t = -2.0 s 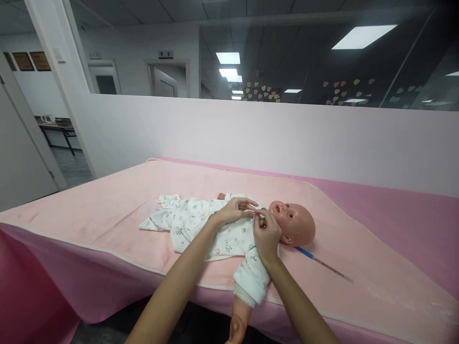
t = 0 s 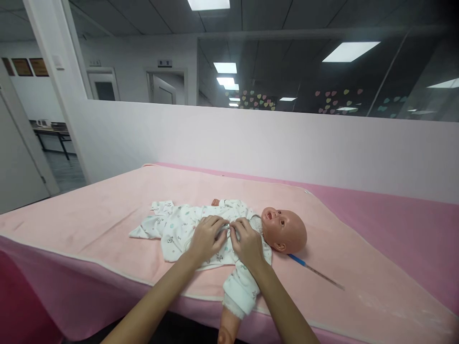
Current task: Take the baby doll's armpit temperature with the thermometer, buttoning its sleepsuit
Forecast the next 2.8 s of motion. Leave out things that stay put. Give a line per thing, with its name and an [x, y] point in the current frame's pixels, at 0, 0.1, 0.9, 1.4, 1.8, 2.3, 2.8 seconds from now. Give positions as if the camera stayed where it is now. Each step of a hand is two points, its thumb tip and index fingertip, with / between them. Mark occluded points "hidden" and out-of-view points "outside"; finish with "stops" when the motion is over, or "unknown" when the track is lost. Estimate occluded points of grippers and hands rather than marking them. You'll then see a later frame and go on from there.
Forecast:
left hand: [226, 231]/[231, 225] [226, 230]/[231, 226] [223, 228]/[226, 227] [213, 233]/[215, 225] [208, 233]/[212, 226] stops
right hand: [233, 228]/[229, 226] [234, 227]/[229, 227] [235, 226]/[232, 226] [230, 230]/[220, 224] [215, 231]/[215, 231] [218, 227]/[216, 228] [219, 225]/[216, 226]

